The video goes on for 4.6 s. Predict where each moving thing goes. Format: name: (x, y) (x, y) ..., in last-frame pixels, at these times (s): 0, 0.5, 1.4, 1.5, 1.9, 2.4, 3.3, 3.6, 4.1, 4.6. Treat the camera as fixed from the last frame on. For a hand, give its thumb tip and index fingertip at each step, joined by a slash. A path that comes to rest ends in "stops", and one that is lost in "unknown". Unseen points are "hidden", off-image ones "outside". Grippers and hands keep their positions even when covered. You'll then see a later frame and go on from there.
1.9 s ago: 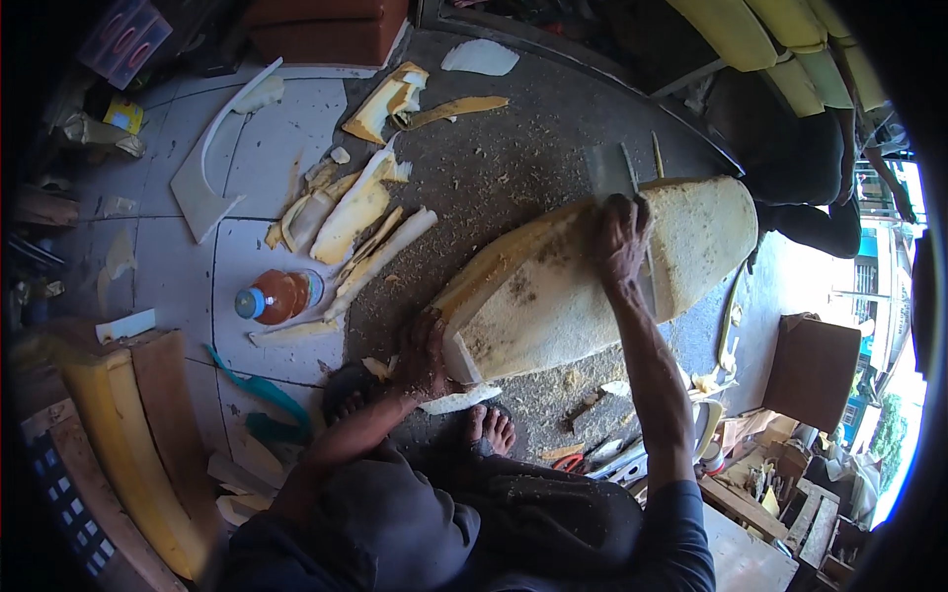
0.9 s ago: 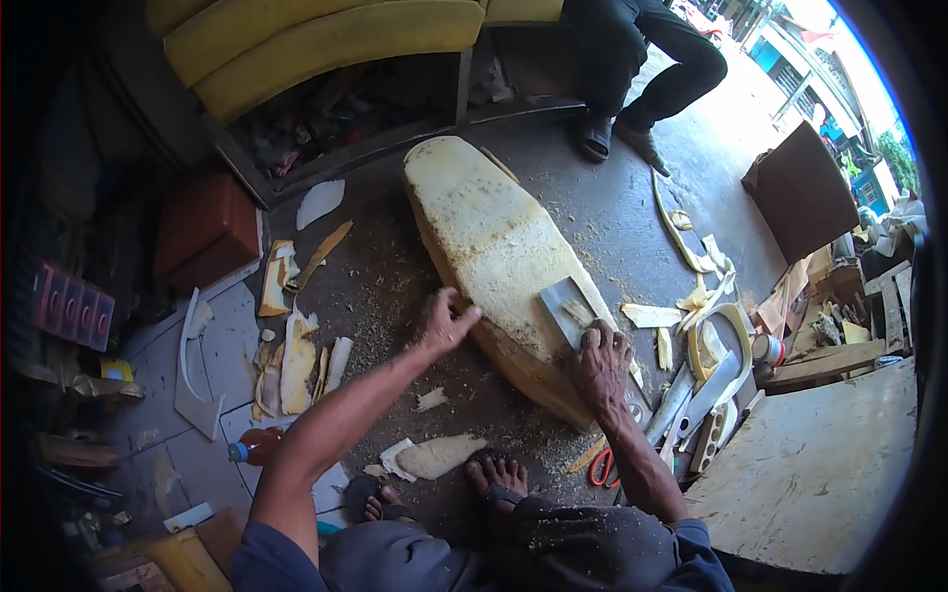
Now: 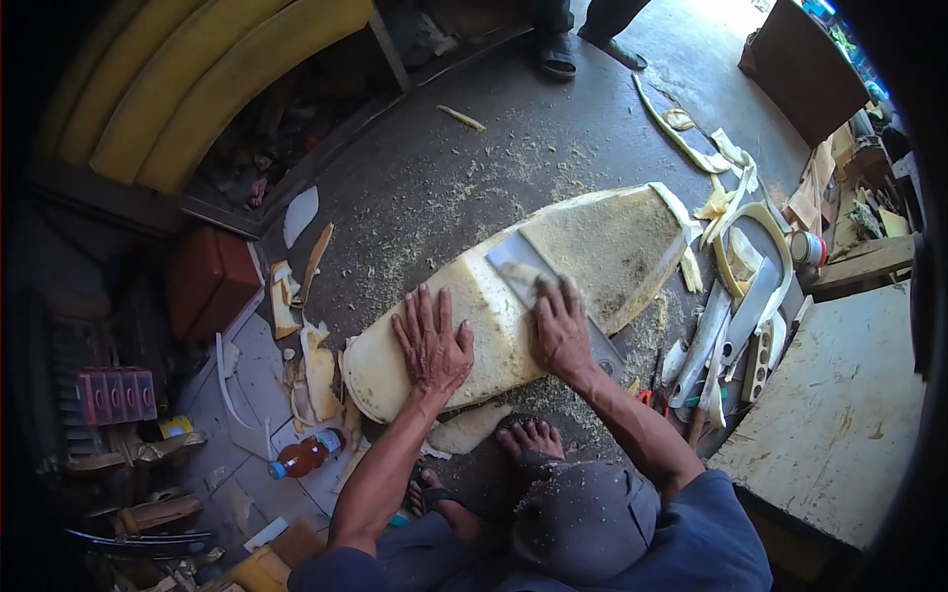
wide flat metal rasp: (554, 303) (598, 287) (652, 253) (582, 297) (544, 303) (521, 275) (513, 310) (510, 305) (507, 292) (518, 278)
right hand: (536, 313)/(538, 303) (586, 294)/(588, 276) (629, 245)/(641, 242) (571, 294)/(582, 281) (526, 302)/(536, 296) (499, 276)/(509, 259) (501, 321)/(504, 300) (496, 314)/(504, 291) (497, 300)/(503, 285) (500, 288)/(507, 265)

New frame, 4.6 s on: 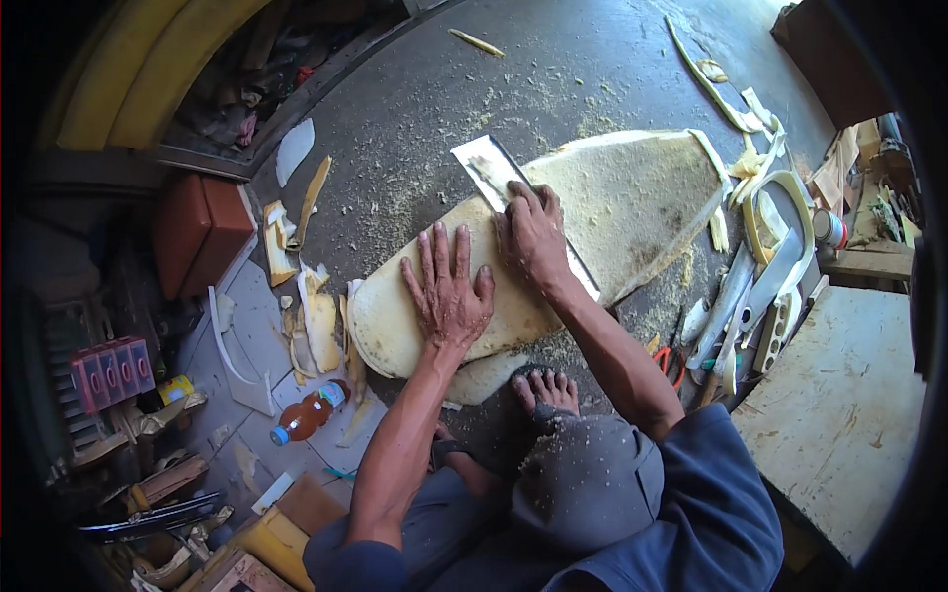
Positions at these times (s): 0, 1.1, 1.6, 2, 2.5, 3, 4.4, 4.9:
wide flat metal rasp: (526, 219) (586, 240) (635, 234) (670, 204) (686, 205) (578, 285) (667, 180) (565, 230)
right hand: (505, 230)/(514, 205) (569, 245)/(579, 246) (615, 240)/(626, 236) (651, 208)/(661, 203) (662, 200)/(673, 197) (593, 258)/(604, 240) (647, 172)/(655, 170) (579, 199)/(585, 191)

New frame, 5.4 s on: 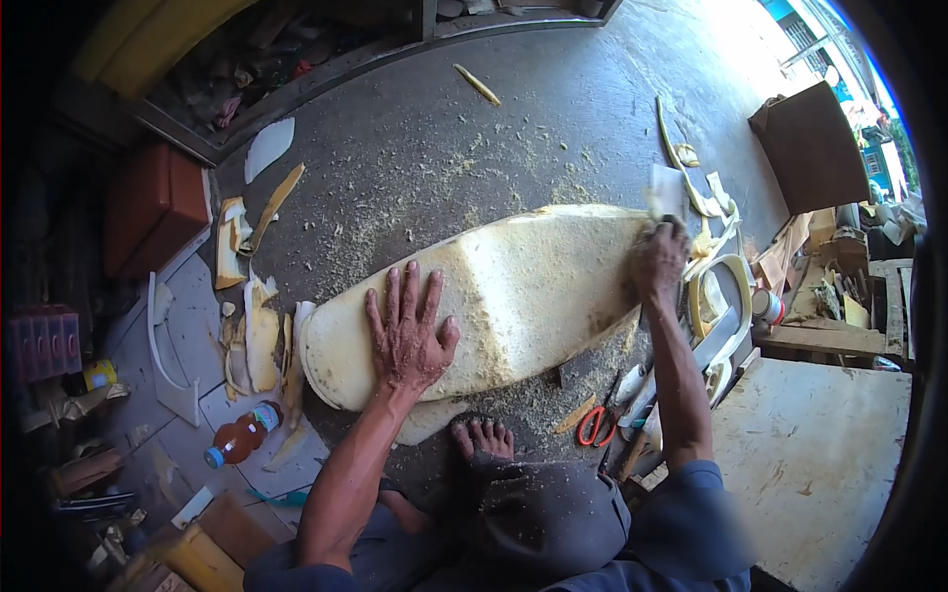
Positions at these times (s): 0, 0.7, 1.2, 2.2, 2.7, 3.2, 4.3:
yellowed foam motorcycle seat: (486, 306) (483, 308) (498, 301) (493, 299) (490, 298) (494, 292) (513, 297)
wide flat metal rasp: (667, 241) (586, 235) (674, 257) (601, 291) (663, 267) (529, 280) (613, 244)
right hand: (623, 231)/(626, 228) (565, 235)/(573, 229) (625, 260)/(632, 250) (585, 295)/(593, 290) (631, 259)/(636, 260) (538, 263)/(546, 250) (600, 224)/(609, 220)

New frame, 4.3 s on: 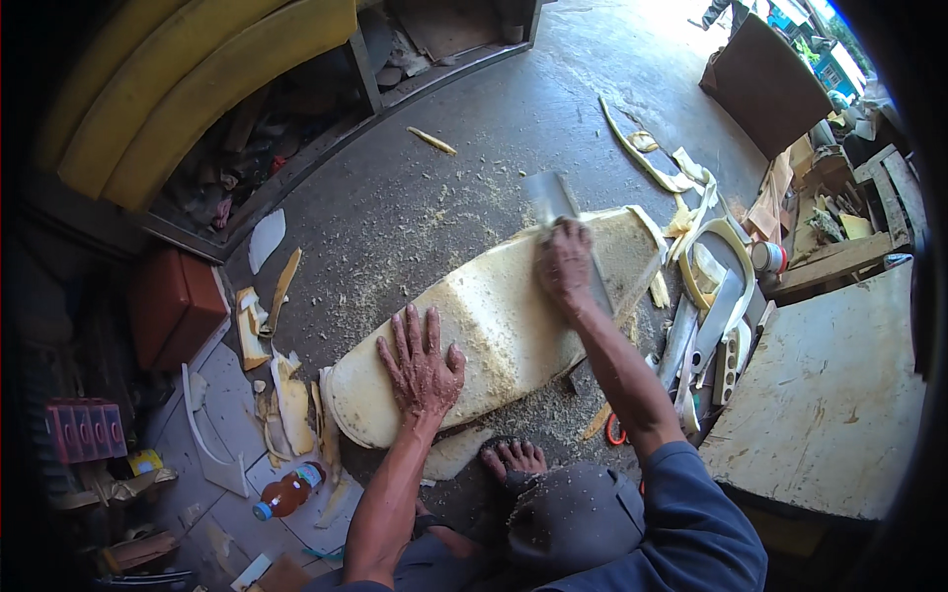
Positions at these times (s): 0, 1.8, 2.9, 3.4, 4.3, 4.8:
yellowed foam motorcycle seat: (493, 326) (482, 335) (481, 314) (459, 324) (439, 265) (457, 276)
wide flat metal rasp: (570, 249) (699, 314) stops
left hand: (451, 348)/(430, 306) (556, 463)/(557, 442) (344, 362)/(326, 360) (344, 376)/(327, 379) (315, 367)/(333, 363) (410, 381)/(390, 360)
right hand: (551, 235)/(558, 228) (664, 272)/(694, 247) (559, 212)/(564, 202) (559, 226)/(586, 168) (483, 302)/(508, 273) (538, 381)/(551, 356)

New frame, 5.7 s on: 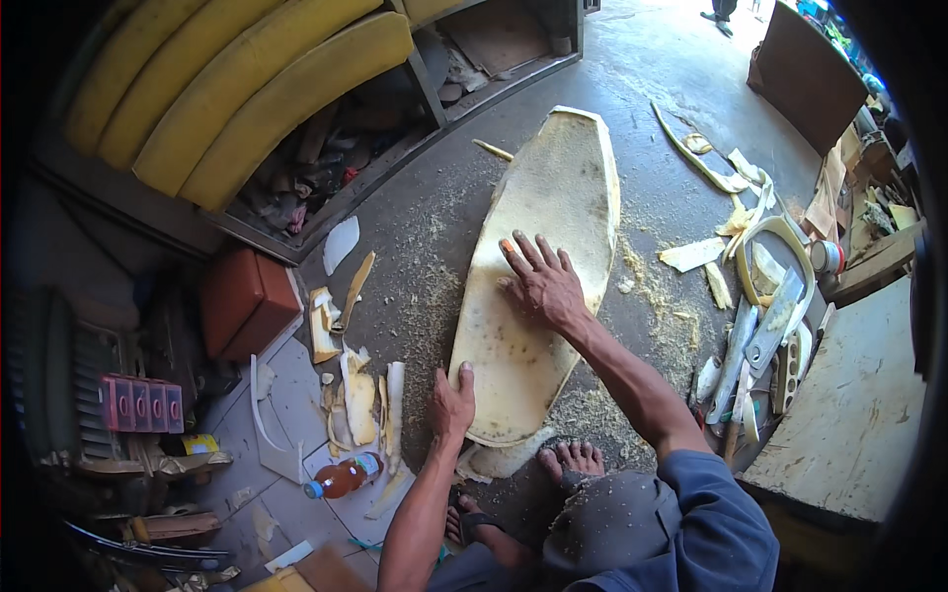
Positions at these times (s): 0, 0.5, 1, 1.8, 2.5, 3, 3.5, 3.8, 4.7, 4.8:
yellowed foam motorcycle seat: (538, 274) (531, 315) (525, 357) (520, 351) (519, 352) (522, 337) (523, 340) (523, 339) (525, 350) (523, 349)
long knife with wooden handle: (738, 410) (738, 410) (738, 410) (739, 426) (658, 331) (675, 284) stops
left hand: (471, 371)/(453, 376) (480, 430)/(453, 424) (503, 399)/(497, 362) (564, 442)/(585, 390) (534, 214)/(520, 181) (536, 220)/(527, 194) (510, 179)/(511, 197) (518, 185)/(514, 201) (518, 175)/(513, 198) (518, 175)/(512, 198)
right hand: (504, 282)/(511, 244) (661, 329)/(677, 309) (697, 426)/(723, 415) (702, 475)/(717, 464) (649, 399)/(663, 387) (565, 181)/(570, 178) (528, 186)/(537, 188) stops

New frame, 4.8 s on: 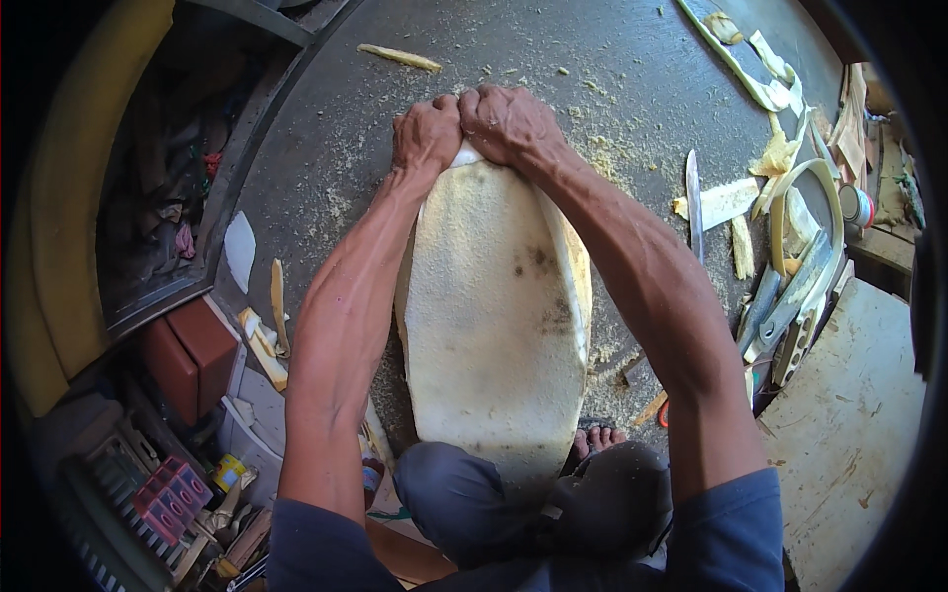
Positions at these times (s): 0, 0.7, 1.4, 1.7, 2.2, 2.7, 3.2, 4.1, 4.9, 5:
yellowed foam motorcycle seat: (493, 315) (493, 313) (492, 314) (492, 312) (489, 316) (498, 313) (529, 350) (520, 263) (470, 325) (468, 325)
narrow curved metal rasp: (757, 311) (757, 311) (757, 311) (757, 311) (757, 311) (757, 311) (757, 311) (758, 314) (804, 346) (802, 342)
left hand: (444, 91)/(442, 119) (446, 89)/(439, 119) (444, 91)/(438, 118) (445, 88)/(441, 116) (438, 95)/(434, 117) (399, 257)/(403, 247) (562, 263)/(536, 213) (547, 333)/(590, 265) (595, 350)/(577, 298) (636, 356)/(621, 306)
right hand: (467, 104)/(477, 111) (465, 106)/(479, 114) (463, 102)/(476, 117) (462, 101)/(475, 115) (455, 96)/(469, 113) (566, 295)/(586, 249) (659, 355)/(687, 331) (723, 375)/(758, 354) (765, 351)/(798, 360) (763, 323)/(796, 325)

